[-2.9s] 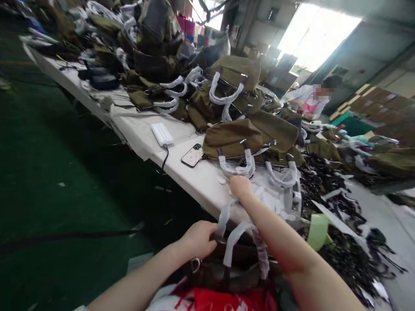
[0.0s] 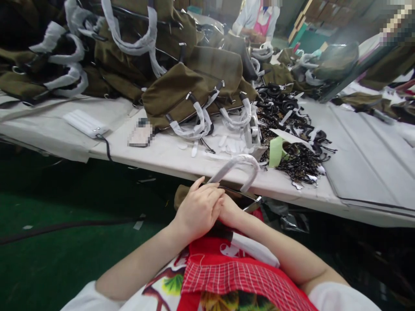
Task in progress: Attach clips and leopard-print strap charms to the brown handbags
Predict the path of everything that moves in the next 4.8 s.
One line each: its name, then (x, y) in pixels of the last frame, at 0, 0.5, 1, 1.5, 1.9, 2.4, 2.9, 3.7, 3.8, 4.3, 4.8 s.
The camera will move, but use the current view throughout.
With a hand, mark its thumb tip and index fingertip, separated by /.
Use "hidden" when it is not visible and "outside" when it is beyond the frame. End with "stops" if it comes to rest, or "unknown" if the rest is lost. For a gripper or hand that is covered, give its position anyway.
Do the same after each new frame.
olive-brown handbag with white-wrapped handles: (217, 206) (226, 210) (198, 205) (209, 197) (207, 196) (201, 201) (195, 202) (208, 208) stops
left hand: (220, 201)/(227, 196) (210, 201)/(215, 202) (212, 182)/(211, 188) (230, 174)/(230, 177) (228, 173)/(229, 174) (226, 182)/(224, 186) (220, 180)/(220, 183) (211, 179)/(215, 187) (211, 180)/(214, 187) (207, 181)/(212, 189) (207, 182)/(212, 190)
right hand: (209, 201)/(208, 213) (214, 200)/(214, 204) (215, 196)/(215, 203) (273, 169)/(267, 164) (295, 167)/(288, 174) (263, 173)/(263, 181) (263, 167)/(262, 161) (234, 164)/(225, 162) (228, 171)/(219, 170) (219, 196)/(218, 208) (218, 198)/(217, 209)

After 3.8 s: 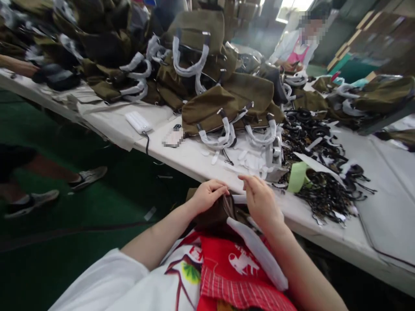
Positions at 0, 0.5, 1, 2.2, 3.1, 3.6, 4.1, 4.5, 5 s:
coiled dark strap charm: hidden hidden hidden hidden hidden hidden hidden (245, 151) (238, 172)
small metal clip: hidden hidden hidden hidden hidden (216, 197) (223, 196) stops
left hand: (227, 189)/(229, 197) (223, 189)/(226, 199) (223, 190)/(226, 200) (215, 197)/(210, 201) (213, 190)/(212, 195) (233, 157)/(236, 155) (238, 149)/(236, 145) (238, 158)/(243, 157) (215, 172)/(214, 168)
right hand: (245, 184)/(237, 181) (232, 207)/(229, 218) (231, 208)/(228, 218) (221, 205)/(223, 215) (221, 203)/(216, 197) (224, 196)/(221, 203) (231, 196)/(226, 203) stops

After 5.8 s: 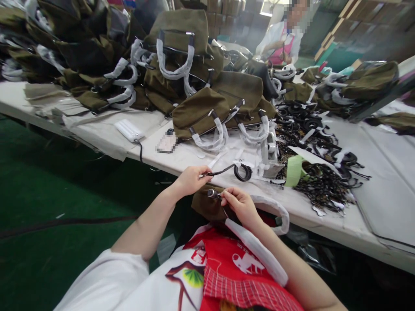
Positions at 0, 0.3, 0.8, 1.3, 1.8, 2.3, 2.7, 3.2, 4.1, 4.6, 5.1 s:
olive-brown handbag with white-wrapped handles: (217, 207) (218, 208) (221, 213) (222, 211) (223, 215) (223, 217) (223, 217) (225, 216) (229, 212) stops
left hand: (211, 178)/(213, 178) (216, 183)/(219, 183) (218, 192)/(225, 187) (224, 184)/(222, 173) (230, 199)/(233, 201) (226, 202)/(234, 207) (223, 202)/(231, 207) (224, 200)/(230, 205) (230, 217)/(239, 213) (226, 203)/(228, 203) (222, 199)/(219, 196)
right hand: (224, 193)/(222, 198) (224, 193)/(222, 198) (222, 193)/(221, 199) (230, 200)/(232, 191) (236, 202)/(230, 205) (233, 205)/(231, 210) (230, 208)/(230, 213) (231, 203)/(233, 212) unknown

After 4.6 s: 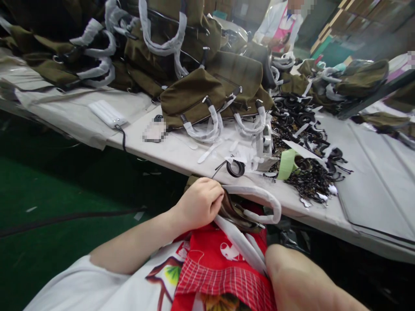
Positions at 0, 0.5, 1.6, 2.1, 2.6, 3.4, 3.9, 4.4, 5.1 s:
olive-brown handbag with white-wrapped handles: (224, 207) (222, 207) (217, 194) (219, 200) (216, 194) (219, 201) (222, 197) (220, 196) (224, 199)
olive-brown handbag with white-wrapped handles: (193, 98) (193, 98) (193, 98) (193, 98) (193, 98) (193, 98) (193, 98) (199, 125) hidden
left hand: (221, 198)/(222, 198) (216, 193)/(213, 190) (204, 177)/(207, 175) (210, 221)/(224, 209) (204, 184)/(202, 183) (206, 176)/(208, 168) (216, 176)/(216, 163) (198, 182)/(185, 165) (216, 201)/(218, 202)

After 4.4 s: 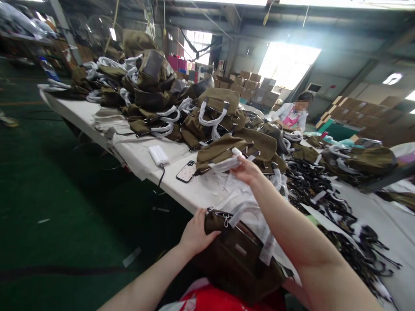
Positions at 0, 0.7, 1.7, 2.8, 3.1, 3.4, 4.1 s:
olive-brown handbag with white-wrapped handles: (237, 255) (249, 254) hidden hidden hidden hidden hidden
olive-brown handbag with white-wrapped handles: (231, 181) outside (244, 267) (249, 264) (244, 261) (255, 261) (248, 267)
left hand: (216, 231)/(207, 210) (242, 254)/(242, 257) (216, 220)/(213, 208) (234, 240)/(228, 237) (243, 231)/(238, 233) (243, 220)/(240, 221) (244, 228)/(242, 229)

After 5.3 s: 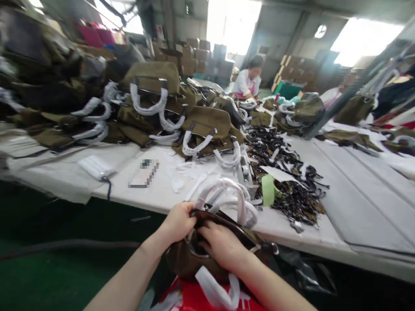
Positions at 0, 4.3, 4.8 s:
olive-brown handbag with white-wrapped handles: (217, 251) (205, 220) (206, 239)
translucent plastic bag with green contents: hidden (217, 124) (182, 126)
right hand: (202, 241)/(197, 237) (215, 81)/(217, 86) (187, 138)/(186, 147)

